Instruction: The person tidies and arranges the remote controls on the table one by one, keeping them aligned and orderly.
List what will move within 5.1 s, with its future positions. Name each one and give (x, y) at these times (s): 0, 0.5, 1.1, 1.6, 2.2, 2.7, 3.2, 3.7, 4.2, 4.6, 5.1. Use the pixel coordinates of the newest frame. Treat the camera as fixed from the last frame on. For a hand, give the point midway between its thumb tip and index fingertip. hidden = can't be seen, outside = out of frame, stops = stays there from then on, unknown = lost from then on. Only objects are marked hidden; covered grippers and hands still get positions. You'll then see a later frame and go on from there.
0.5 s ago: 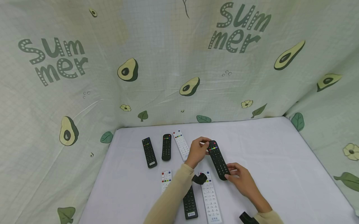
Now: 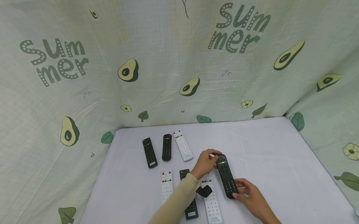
black rounded remote control: (227, 177) (230, 188) (230, 195) (232, 198) stops
left hand: (222, 157) (226, 167) (229, 174) (230, 178) (223, 169) (203, 157) (188, 155) (179, 153) (178, 146) (179, 140) (180, 138)
right hand: (235, 190) (238, 202) (238, 209) (241, 212) (233, 184) (211, 163) (196, 155) (190, 154) (190, 154) (193, 155) (199, 157)

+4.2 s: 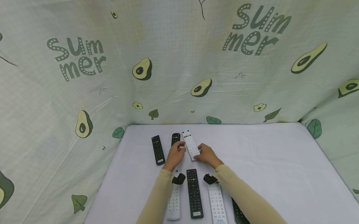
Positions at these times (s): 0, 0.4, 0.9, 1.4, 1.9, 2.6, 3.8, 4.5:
white remote control: (191, 145) (193, 146) (199, 148) (202, 150) (203, 151) (205, 150) (230, 164) (245, 173)
left hand: (186, 146) (188, 141) (189, 138) (191, 138) (194, 138) (192, 138) (213, 147) (229, 153)
right hand: (198, 155) (201, 156) (207, 158) (211, 161) (212, 162) (215, 162) (244, 177) (259, 189)

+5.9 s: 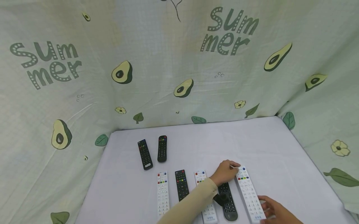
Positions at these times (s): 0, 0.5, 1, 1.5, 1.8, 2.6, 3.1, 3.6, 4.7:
white remote control: (250, 194) (248, 196) (231, 188) stops
left hand: (243, 170) (246, 173) (246, 173) (225, 161) (209, 153) (180, 146) (167, 143) (159, 140) (160, 135)

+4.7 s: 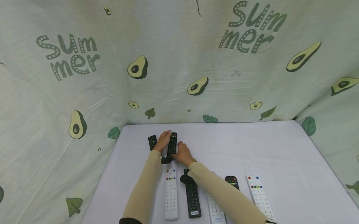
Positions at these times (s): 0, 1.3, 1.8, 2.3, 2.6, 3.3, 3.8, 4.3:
black rounded remote control: (172, 145) (174, 147) (182, 147) (196, 150) (207, 154) (230, 165) (248, 176) (262, 183)
left hand: (171, 132) (168, 132) (174, 133) (187, 137) (196, 141) (218, 150) (236, 158) (250, 165)
right hand: (175, 152) (179, 157) (192, 154) (209, 158) (221, 162) (245, 174) (263, 187) (277, 196)

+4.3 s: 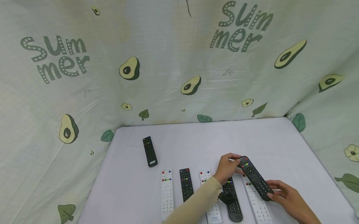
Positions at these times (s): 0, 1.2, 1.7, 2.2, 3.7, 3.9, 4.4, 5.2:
black rounded remote control: (256, 178) (274, 187) (273, 189) stops
left hand: (244, 161) (263, 165) (265, 167) (264, 167) (188, 136) (180, 136) (161, 135) (139, 135)
right hand: (271, 190) (288, 206) (288, 207) (290, 206) (219, 165) (210, 162) (188, 159) (167, 159)

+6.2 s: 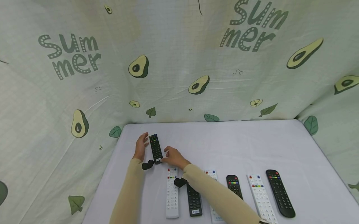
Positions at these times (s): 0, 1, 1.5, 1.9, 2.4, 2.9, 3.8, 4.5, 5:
black remote control with white label: (156, 149) (156, 148) (156, 149) (158, 147) (173, 148) (191, 150) (228, 162) (256, 172) (274, 179)
left hand: (145, 134) (146, 134) (144, 137) (144, 136) (158, 136) (175, 138) (210, 147) (239, 153) (257, 159)
right hand: (162, 158) (161, 159) (161, 159) (165, 155) (182, 155) (202, 159) (242, 172) (274, 186) (291, 197)

